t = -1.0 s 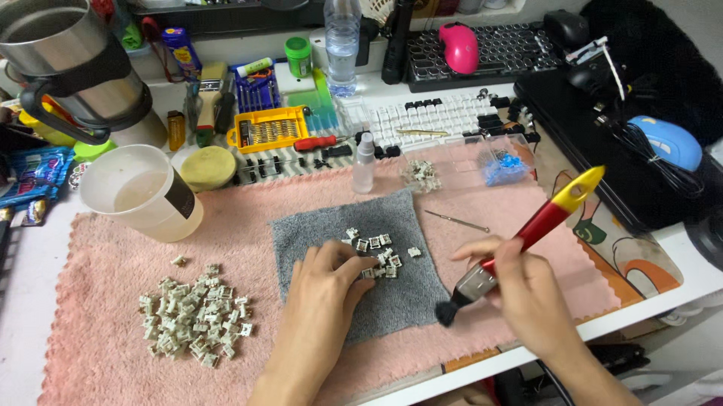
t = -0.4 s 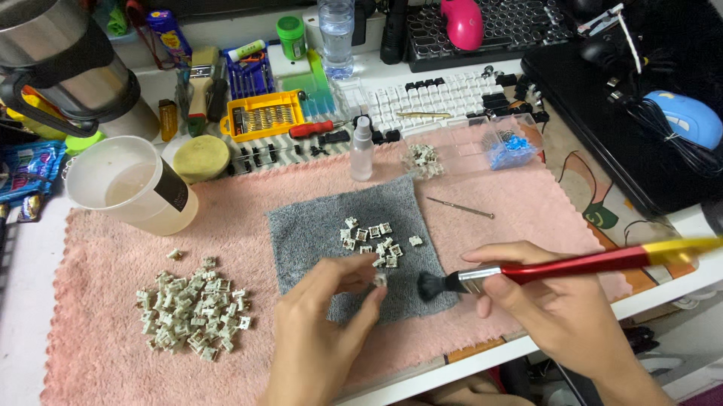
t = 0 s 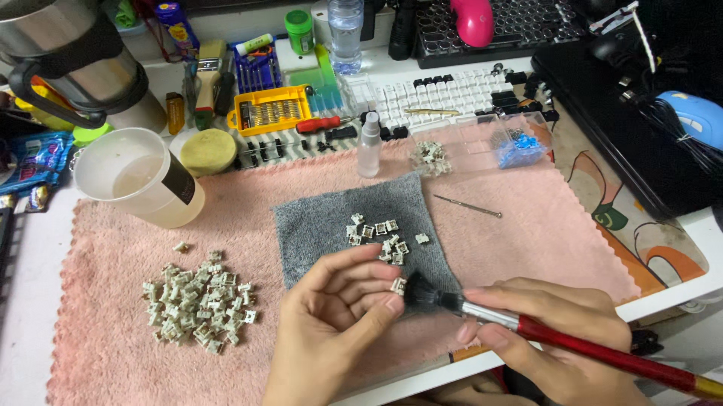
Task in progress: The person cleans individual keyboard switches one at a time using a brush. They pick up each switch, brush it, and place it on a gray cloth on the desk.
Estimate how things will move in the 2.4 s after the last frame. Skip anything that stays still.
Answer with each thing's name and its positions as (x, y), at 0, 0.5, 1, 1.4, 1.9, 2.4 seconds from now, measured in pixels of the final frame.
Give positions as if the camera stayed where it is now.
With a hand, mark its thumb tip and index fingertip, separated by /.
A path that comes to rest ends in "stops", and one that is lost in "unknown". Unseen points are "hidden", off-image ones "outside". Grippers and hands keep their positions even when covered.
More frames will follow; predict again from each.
brush with red and yellow handle: (561, 341) (556, 344) (544, 351) (540, 344) (539, 327) (531, 344)
left hand: (397, 308)/(378, 251) (401, 301)/(404, 285) (398, 299)/(398, 285) (394, 295)/(394, 279) stops
right hand: (477, 330)/(468, 293) (480, 331)/(467, 291) (468, 329)/(454, 294) (463, 318)/(451, 290) (459, 299)/(447, 271) (464, 319)/(455, 283)

